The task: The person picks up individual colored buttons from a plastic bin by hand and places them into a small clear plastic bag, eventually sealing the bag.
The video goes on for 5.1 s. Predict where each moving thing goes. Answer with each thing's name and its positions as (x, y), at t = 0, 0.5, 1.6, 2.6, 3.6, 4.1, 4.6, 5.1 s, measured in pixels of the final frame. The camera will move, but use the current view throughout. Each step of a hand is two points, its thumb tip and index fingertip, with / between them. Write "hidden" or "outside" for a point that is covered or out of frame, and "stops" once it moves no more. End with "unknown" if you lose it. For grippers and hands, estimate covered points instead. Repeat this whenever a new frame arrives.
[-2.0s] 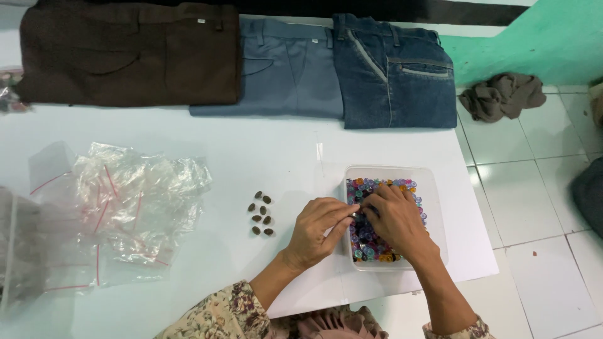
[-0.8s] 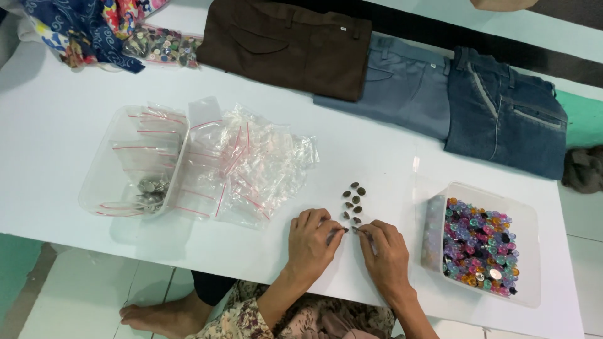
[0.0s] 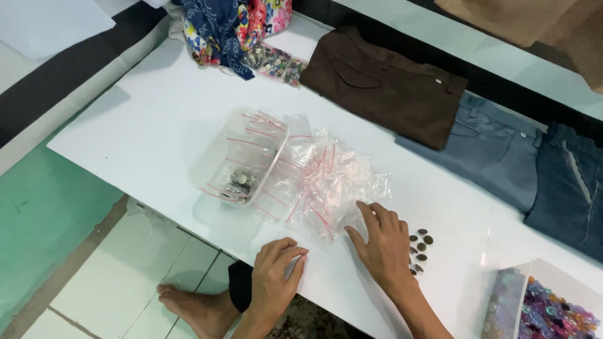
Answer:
small clear zip bag: hidden hidden (440, 224) (434, 230) (428, 213) (430, 222) (431, 213) (433, 218)
left hand: (303, 257)/(305, 250) (314, 256)/(320, 243) (436, 222)/(432, 220) (446, 250)/(455, 217) (439, 237)/(442, 201) (441, 248)/(448, 210) (440, 234)/(443, 197) (442, 241)/(446, 202)
right hand: (349, 228)/(360, 203) (347, 217)/(347, 212) (433, 231)/(446, 225) (450, 240)/(448, 244) (431, 236)/(432, 231) (457, 230)/(461, 219) (449, 231)/(450, 223) (423, 249)/(422, 246)

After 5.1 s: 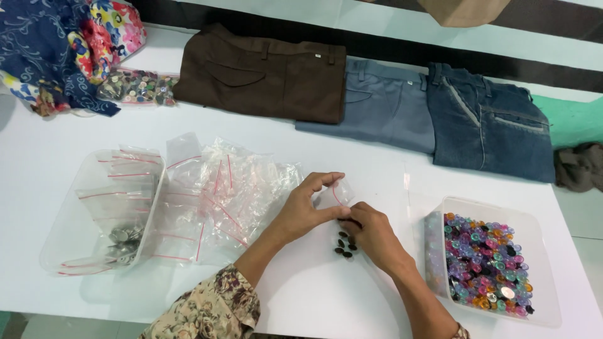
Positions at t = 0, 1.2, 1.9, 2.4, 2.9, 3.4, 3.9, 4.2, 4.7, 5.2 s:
small clear zip bag: (334, 195) (328, 190) (330, 194) (334, 199) (326, 183) (329, 190) (337, 203) (337, 204) (334, 190) (330, 184)
dark oval button: (343, 234) (343, 234) (364, 192) hidden hidden hidden hidden hidden hidden hidden
dark oval button: (350, 235) (350, 235) (368, 195) (361, 200) hidden hidden hidden hidden hidden hidden
dark oval button: (341, 243) (341, 243) (341, 243) (341, 243) (341, 243) (346, 237) (357, 203) (351, 207) hidden hidden
left hand: (348, 215)/(342, 175) (344, 204)/(336, 168) (347, 211)/(342, 173) (349, 217)/(346, 179) (340, 197)/(331, 162) (345, 205)/(338, 169) (353, 222)/(350, 183) (353, 224)/(350, 185) (344, 207)/(340, 173) (339, 198)/(337, 167)
right hand: (345, 226)/(344, 222) (353, 220)/(349, 212) (366, 197)/(363, 189) (365, 200)/(359, 189) (356, 233)/(344, 224) (350, 242)/(342, 235) (363, 206)/(361, 201) (361, 206)/(357, 201) (366, 204)/(362, 198) (338, 252)/(332, 256)

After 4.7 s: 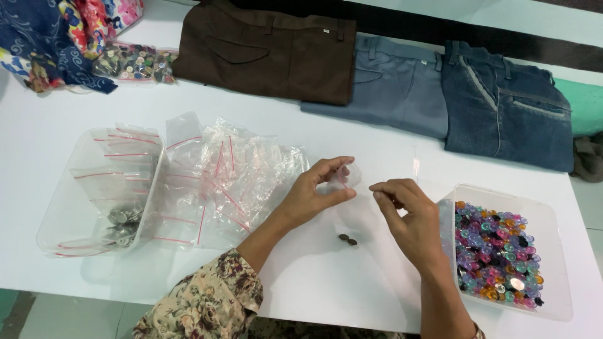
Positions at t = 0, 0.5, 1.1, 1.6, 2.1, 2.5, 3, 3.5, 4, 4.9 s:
small clear zip bag: (343, 178) (339, 172) (347, 195) (347, 196) (343, 197) (343, 199) (359, 181) (351, 183) (366, 175) (349, 176)
dark oval button: (344, 237) (342, 240) (371, 193) hidden hidden hidden hidden hidden hidden hidden
dark oval button: (352, 242) (350, 240) (378, 197) (377, 195) hidden hidden hidden hidden hidden hidden
left hand: (353, 196)/(349, 160) (348, 187)/(347, 155) (362, 215)/(362, 174) (361, 217)/(362, 175) (356, 199)/(360, 171) (335, 174)/(361, 175) (341, 177)/(346, 164) (350, 203)/(352, 171) (356, 200)/(356, 182) (348, 180)/(347, 179)
right hand: (376, 194)/(372, 187) (344, 242)/(338, 246) (371, 199)/(369, 190) (372, 199)/(371, 184) (384, 189)/(383, 175) (347, 202)/(352, 185) (351, 192)/(355, 192) (352, 200)/(354, 191) (367, 186)/(362, 191) (357, 191)/(358, 181)

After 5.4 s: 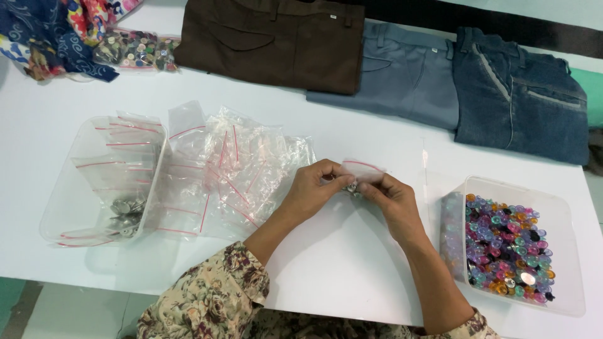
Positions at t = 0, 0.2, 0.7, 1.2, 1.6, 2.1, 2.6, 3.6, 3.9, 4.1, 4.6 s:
small clear zip bag: (360, 177) (363, 179) (371, 171) (368, 178) (362, 179) (364, 181) (361, 182) (359, 190) (348, 197) (329, 199) (233, 237)
left hand: (353, 179)/(349, 177) (353, 178)/(354, 177) (358, 191)/(357, 177) (358, 194)/(354, 184) (353, 180)/(351, 182) (357, 186)/(354, 189) (358, 184)/(357, 184) (359, 184)/(358, 179) (348, 179)/(353, 182) (331, 178)/(338, 183) (8, 259)/(8, 241)
right hand: (358, 186)/(357, 184) (360, 184)/(358, 184) (366, 181)/(362, 182) (360, 182)/(361, 181) (366, 178)/(364, 184) (373, 175)/(371, 179) (373, 177)/(370, 177) (373, 184)/(369, 183) (373, 187)/(367, 185) (357, 193)/(354, 186) (277, 211)/(273, 210)

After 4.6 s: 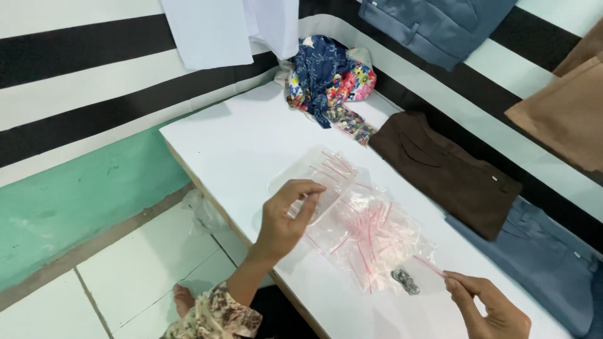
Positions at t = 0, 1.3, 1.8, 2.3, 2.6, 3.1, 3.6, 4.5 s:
small clear zip bag: (416, 274) (276, 189) (283, 190) (359, 227) hidden hidden hidden hidden
left hand: (316, 197)/(323, 189) (267, 179)/(273, 177) (267, 167)/(281, 175) (450, 290)/(461, 288) outside outside outside outside
right hand: (451, 280)/(444, 277) (284, 194)/(284, 193) (283, 183)/(277, 186) (487, 335)/(478, 301) outside outside outside outside

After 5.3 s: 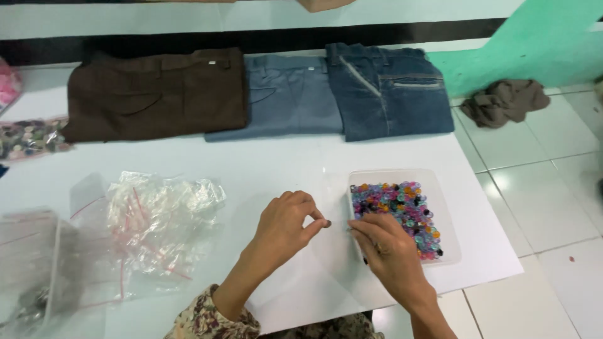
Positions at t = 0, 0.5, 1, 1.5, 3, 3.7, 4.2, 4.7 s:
round brown button: (327, 223) (273, 229) (278, 230) stops
round brown button: (350, 226) (281, 229) (284, 230) stops
round metallic button: hidden hidden hidden hidden hidden (341, 206) (276, 243) (279, 248)
round metallic button: hidden hidden hidden hidden hidden hidden (307, 255) (286, 246)
left hand: (326, 222)/(320, 224) (274, 230)/(271, 231) (344, 219)/(348, 217) (362, 217)/(366, 222) (382, 207)/(383, 202) (342, 213)/(346, 200) (277, 249)/(273, 248) (281, 254)/(275, 249)
right hand: (355, 234)/(350, 221) (291, 229)/(287, 228) (380, 224)/(373, 219) (401, 221)/(389, 212) (401, 213)/(389, 203) (386, 220)/(383, 214) (313, 262)/(311, 253) (291, 249)/(291, 241)

